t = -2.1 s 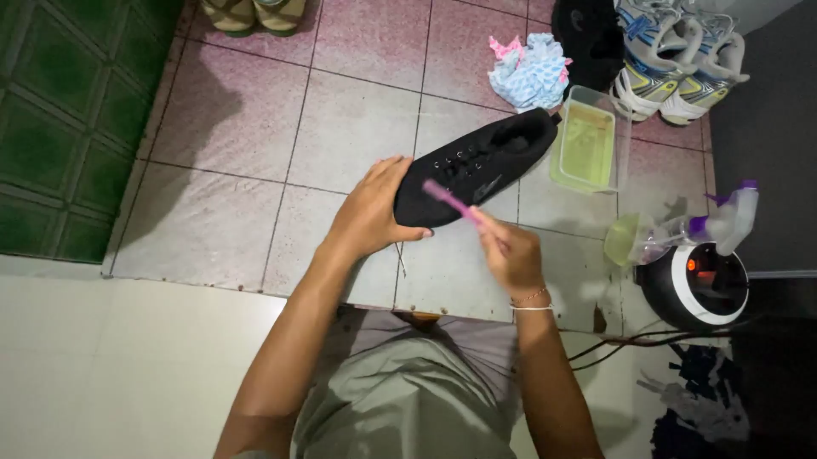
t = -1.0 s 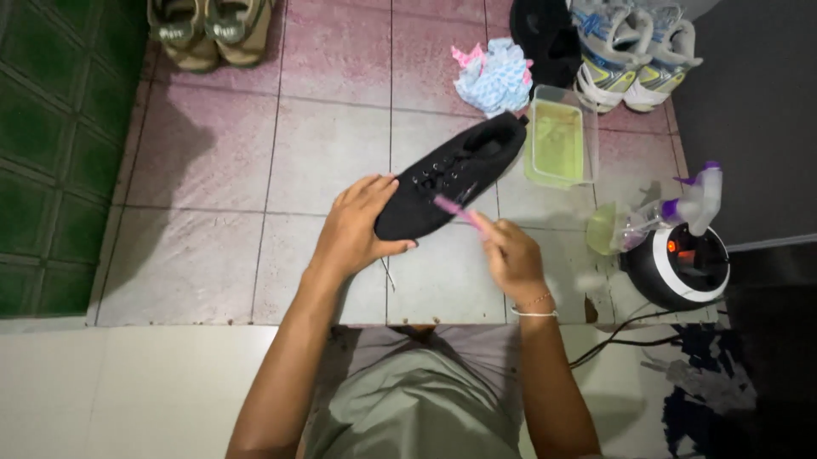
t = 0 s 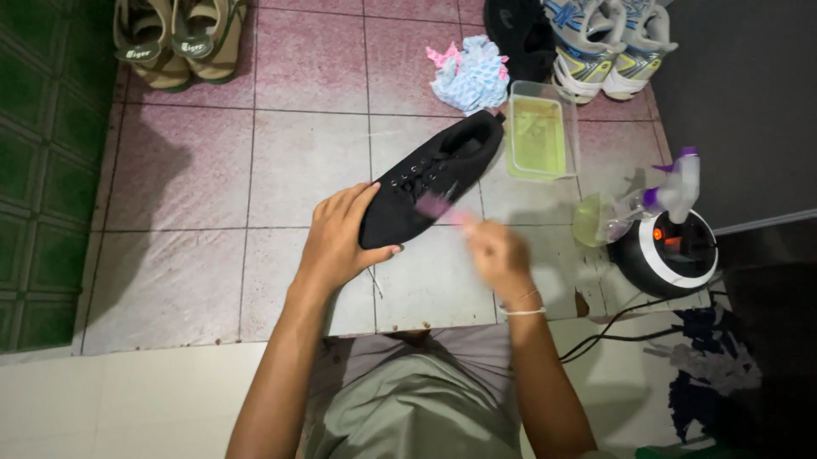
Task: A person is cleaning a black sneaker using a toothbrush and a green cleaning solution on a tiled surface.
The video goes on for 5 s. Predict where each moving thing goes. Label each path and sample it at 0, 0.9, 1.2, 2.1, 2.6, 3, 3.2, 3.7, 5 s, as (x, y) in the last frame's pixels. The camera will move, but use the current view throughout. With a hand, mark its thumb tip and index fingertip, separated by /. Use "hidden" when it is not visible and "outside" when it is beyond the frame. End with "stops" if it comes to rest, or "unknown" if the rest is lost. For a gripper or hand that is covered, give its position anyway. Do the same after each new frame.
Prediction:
pink toothbrush: (454, 215) (562, 155) (501, 164) (483, 177) (500, 164) (458, 199) (451, 198) (415, 227) (418, 231)
left hand: (396, 253)/(379, 184) (403, 252)/(383, 184) (402, 254)/(376, 186) (404, 251)/(381, 183) (401, 251)/(380, 184) (401, 249)/(377, 182) (401, 249)/(375, 181) (394, 262)/(369, 186) (402, 274)/(384, 194)
right hand: (471, 234)/(462, 231) (551, 191)/(552, 164) (513, 196)/(505, 169) (496, 203)/(488, 180) (509, 192)/(506, 165) (471, 217)/(461, 202) (468, 216)/(455, 200) (437, 241)/(418, 223) (434, 247)/(418, 228)

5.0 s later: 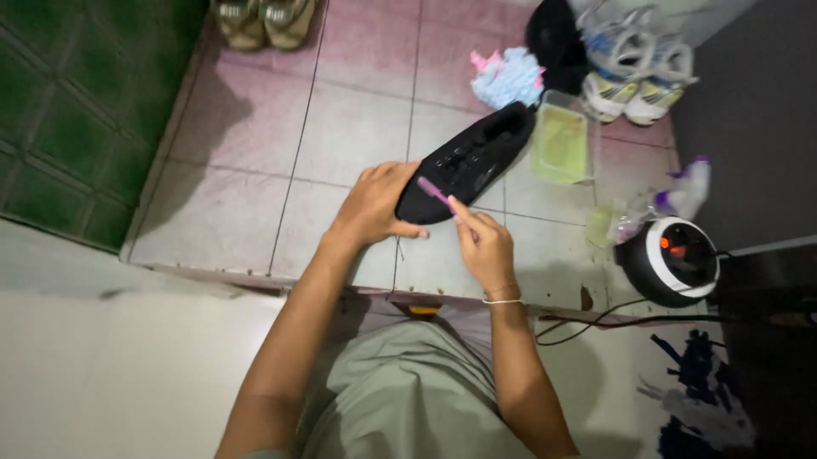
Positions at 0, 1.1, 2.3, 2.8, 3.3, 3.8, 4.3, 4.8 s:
pink toothbrush: (448, 203) (520, 168) (590, 171) (554, 167) (467, 196) (449, 207) (441, 217) (442, 216)
right hand: (460, 221)/(449, 199) (527, 196)/(524, 171) (566, 209)/(589, 180) (548, 200)/(554, 172) (491, 218)/(475, 200) (469, 224)/(449, 209) (462, 230)/(442, 218) (461, 232)/(443, 218)

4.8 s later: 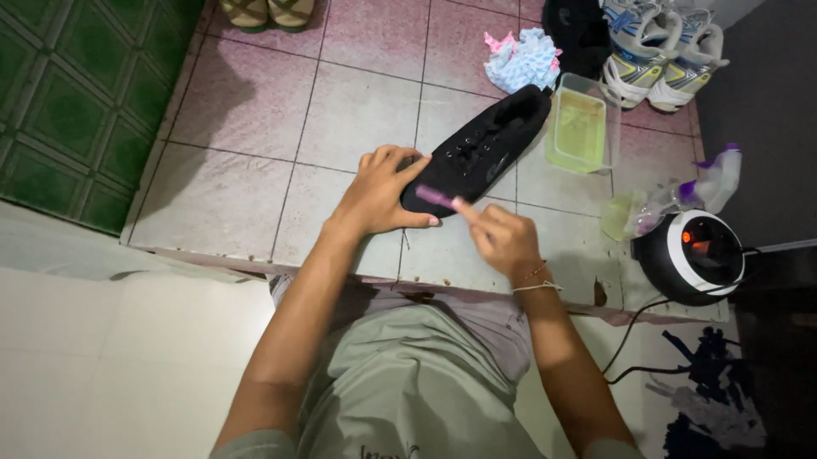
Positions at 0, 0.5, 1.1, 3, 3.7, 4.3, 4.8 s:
black sneaker: (476, 150) (476, 151) (476, 151) (617, 92) (490, 151) (470, 161) (468, 158)
pink toothbrush: (453, 204) (457, 201) (469, 192) (556, 153) (578, 156) (526, 166) (524, 168)
right hand: (473, 221)/(454, 205) (480, 217)/(462, 201) (486, 213)/(471, 193) (562, 181)/(566, 157) (572, 187)/(581, 161) (536, 194)/(533, 166) (542, 195)/(539, 169)

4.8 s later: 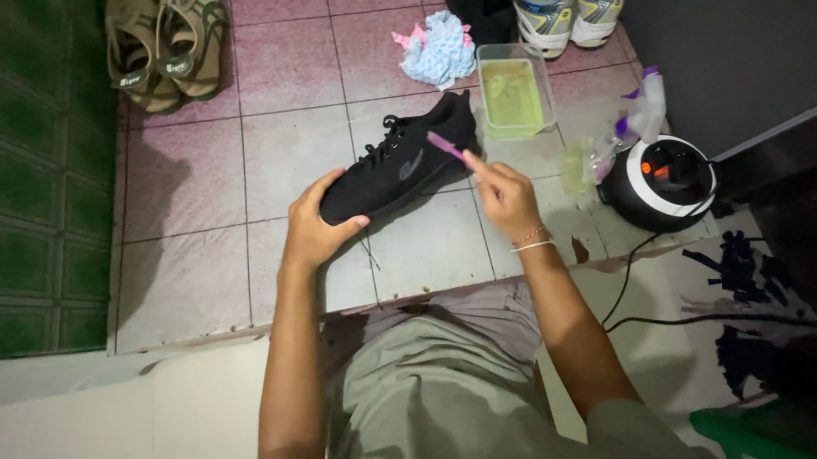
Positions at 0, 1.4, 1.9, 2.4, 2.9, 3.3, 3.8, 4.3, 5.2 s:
pink toothbrush: (460, 154) (481, 142) (483, 130) (454, 166) (460, 156) (452, 167) (528, 134) (475, 151) (465, 151)
left hand: (369, 222)/(341, 170) (370, 225)/(343, 175) (363, 221)/(338, 174) (364, 218)/(339, 172) (365, 220)/(339, 173) (367, 224)/(341, 173) (368, 226)/(341, 176) (357, 214)/(335, 174) (354, 214)/(337, 175)
right hand: (487, 174)/(473, 151) (505, 162)/(492, 143) (505, 161)/(496, 131) (484, 179)/(470, 161) (478, 179)/(463, 158) (474, 183)/(460, 164) (535, 156)/(536, 129) (490, 172)/(480, 151) (480, 176)/(469, 153)

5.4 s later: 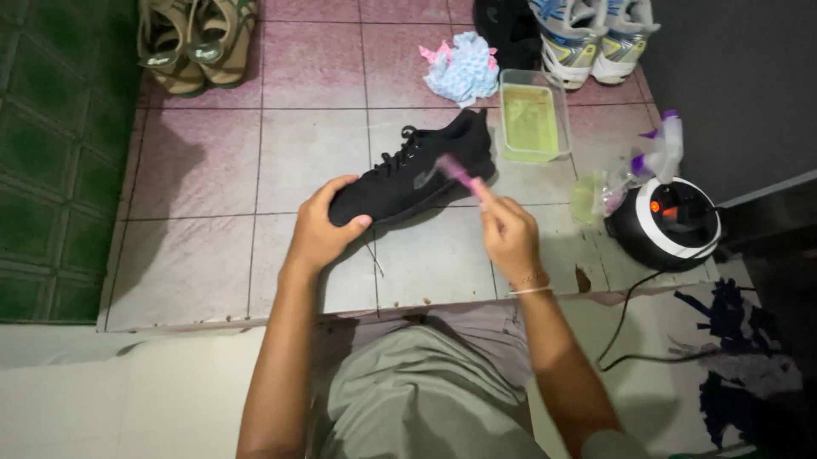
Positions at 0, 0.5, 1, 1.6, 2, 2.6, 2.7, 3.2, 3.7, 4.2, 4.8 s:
black sneaker: (415, 173) (421, 183) (420, 185) (421, 184) (421, 186) (424, 190) (424, 191) (426, 188) (424, 190) (432, 196) (433, 199)
pink toothbrush: (471, 184) (425, 221) (424, 233) (451, 206) (451, 202) (428, 229) (441, 215) (438, 221) (535, 182) (545, 149) (545, 150)
left hand: (369, 218)/(353, 174) (380, 238)/(360, 179) (379, 239)/(360, 179) (381, 238)/(361, 179) (381, 241)/(361, 181) (365, 211)/(362, 183) (360, 207)/(361, 183) (343, 207)/(361, 185) (339, 210)/(363, 187) (395, 256)/(376, 188) (402, 261)/(376, 194)
right hand: (484, 207)/(474, 181) (452, 240)/(440, 221) (454, 249)/(440, 227) (476, 221)/(465, 203) (465, 230)/(451, 212) (456, 240)/(439, 224) (459, 236)/(444, 216) (460, 240)/(443, 220) (536, 207)/(537, 189) (545, 186)/(547, 153) (547, 187)/(549, 154)

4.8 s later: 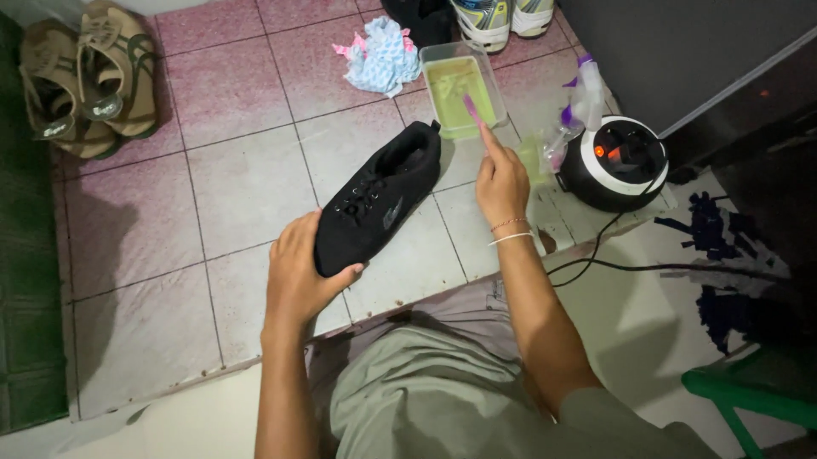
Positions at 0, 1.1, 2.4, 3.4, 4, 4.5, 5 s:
pink toothbrush: (479, 121) (432, 189) (441, 133) (451, 190) (423, 202) (482, 109) (467, 116)
right hand: (491, 158)/(483, 124) (464, 204)/(447, 186) (468, 171)/(445, 142) (469, 224)/(453, 197) (442, 232)/(426, 199) (488, 145)/(486, 115) (482, 140)/(470, 109)

